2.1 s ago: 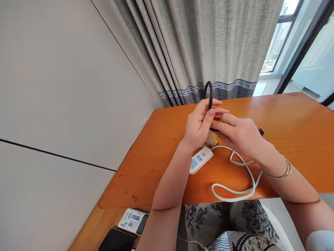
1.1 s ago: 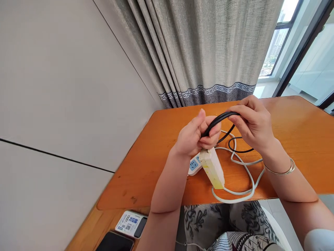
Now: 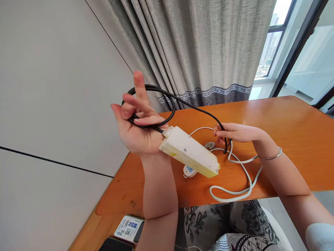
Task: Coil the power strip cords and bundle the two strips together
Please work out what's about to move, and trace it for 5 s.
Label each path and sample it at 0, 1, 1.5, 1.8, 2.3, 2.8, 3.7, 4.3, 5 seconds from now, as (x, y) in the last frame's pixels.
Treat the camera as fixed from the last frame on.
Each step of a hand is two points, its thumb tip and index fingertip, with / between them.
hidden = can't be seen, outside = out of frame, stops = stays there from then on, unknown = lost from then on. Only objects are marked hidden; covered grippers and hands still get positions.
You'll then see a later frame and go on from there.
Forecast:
yellowed power strip with black cord: (189, 152) (196, 150) (203, 162) (207, 164) (203, 169) (202, 172) (204, 151) (210, 156) (211, 165)
left hand: (113, 92)/(140, 112) (177, 119)/(186, 133) (206, 127)/(214, 133) (226, 129)/(218, 143) (210, 124)/(198, 147) (201, 110)/(197, 140) (149, 101)/(174, 125) (204, 125)/(210, 129) (225, 157)/(214, 131)
right hand: (215, 132)/(215, 136) (218, 130)/(212, 130) (218, 136)/(225, 139) (219, 134)/(226, 134) (224, 134)/(218, 120) (233, 122)/(223, 135) (213, 137)/(206, 117) (213, 151)/(209, 132) (209, 153)/(218, 121)

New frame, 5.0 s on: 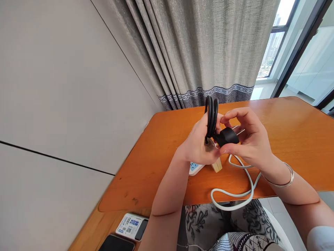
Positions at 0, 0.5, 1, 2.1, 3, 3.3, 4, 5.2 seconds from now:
yellowed power strip with black cord: (216, 162) (223, 160) (219, 170) (234, 122) (230, 107) (241, 97) (231, 103) (271, 105)
left hand: (230, 154)/(218, 129) (226, 149)/(207, 128) (206, 119)/(213, 119) (193, 99)/(200, 107) (199, 101)/(212, 106) (211, 105)/(219, 108) (223, 116)/(209, 105) (203, 106)/(192, 104)
right hand: (215, 150)/(223, 119) (250, 122)/(233, 103) (236, 104)/(221, 115) (226, 137)/(220, 117) (234, 102)/(224, 103) (246, 94)/(233, 94) (233, 102)/(224, 101) (272, 104)/(273, 104)

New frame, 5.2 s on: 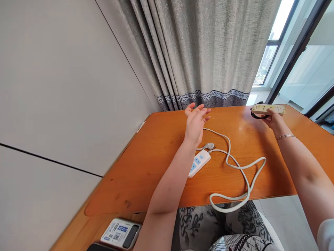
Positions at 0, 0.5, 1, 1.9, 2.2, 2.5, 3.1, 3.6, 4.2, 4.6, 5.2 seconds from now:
white power strip with blue sockets: (199, 162) (199, 162) (199, 162) (198, 163) (199, 153) (199, 138) (206, 129) (213, 148) (197, 130) (207, 131) hidden
left hand: (205, 108)/(194, 105) (202, 107)/(192, 104) (207, 109)/(198, 104) (216, 140)/(216, 139) (222, 132)/(219, 136) (203, 109)/(198, 119) (184, 92)/(188, 107) (221, 115)/(215, 125) (168, 94)/(178, 106) (208, 110)/(210, 115) (216, 118)/(211, 121)

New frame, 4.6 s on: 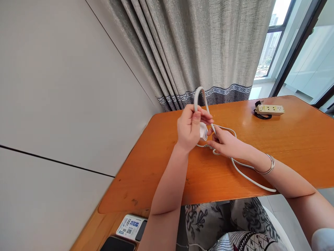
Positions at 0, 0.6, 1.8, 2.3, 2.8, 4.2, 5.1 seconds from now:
white power strip with blue sockets: (203, 131) hidden (206, 145) (220, 157) (217, 155) (194, 129) (215, 161)
left hand: (199, 111)/(204, 114) (211, 117)/(208, 120) (213, 108)/(211, 117) (192, 104)/(197, 126) (196, 102)/(197, 121) (161, 100)/(183, 111) (221, 114)/(217, 133)
right hand: (207, 142)/(208, 136) (207, 152)/(205, 143) (254, 125)/(236, 99) (225, 111)/(215, 109) (232, 107)/(223, 110) (219, 136)/(211, 124) (225, 118)/(222, 111)

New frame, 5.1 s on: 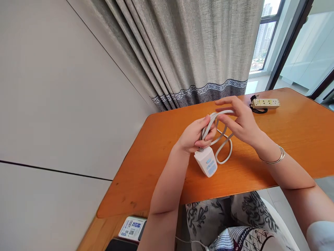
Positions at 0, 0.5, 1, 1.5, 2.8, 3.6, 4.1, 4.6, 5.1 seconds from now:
white power strip with blue sockets: (206, 161) (205, 162) (210, 164) (210, 152) (186, 122) (204, 157) (203, 164) (193, 142) (179, 130)
left hand: (213, 112)/(209, 131) (210, 110)/(211, 125) (207, 110)/(206, 124) (188, 102)/(194, 117) (179, 109)/(190, 96) (228, 140)/(216, 143) (175, 135)/(194, 144) (146, 109)/(176, 117) (165, 109)/(170, 94)
right hand: (216, 115)/(213, 108) (213, 114)/(210, 117) (220, 107)/(210, 112) (207, 117)/(206, 122) (208, 145)/(198, 140) (222, 132)/(214, 128) (226, 109)/(218, 119) (207, 132)/(196, 122) (205, 150)/(194, 142)

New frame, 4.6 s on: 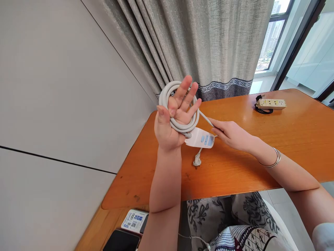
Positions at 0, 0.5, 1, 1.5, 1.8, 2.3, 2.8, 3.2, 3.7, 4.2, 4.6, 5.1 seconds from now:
white power strip with blue sockets: (200, 139) (185, 126) (202, 144) (209, 160) (212, 163) (208, 162) (211, 159) (213, 151) (198, 131) (215, 160) (218, 158) (214, 154)
left hand: (158, 102)/(185, 112) (175, 103)/(179, 89) (205, 120)/(215, 123) (227, 138)/(222, 146) (205, 121)/(207, 137) (204, 102)/(207, 124) (200, 101)/(209, 126) (183, 95)/(199, 114) (186, 105)/(188, 94) (216, 128)/(232, 136) (218, 113)/(216, 129) (218, 103)/(220, 120)
right hand: (212, 130)/(201, 119) (210, 147)/(199, 139) (225, 134)/(214, 132) (238, 121)/(223, 114) (242, 103)/(220, 124) (232, 93)/(225, 120) (236, 92)/(228, 120) (215, 115)/(207, 119) (220, 140)/(208, 130) (226, 133)/(221, 121) (237, 106)/(222, 103) (233, 102)/(227, 117)

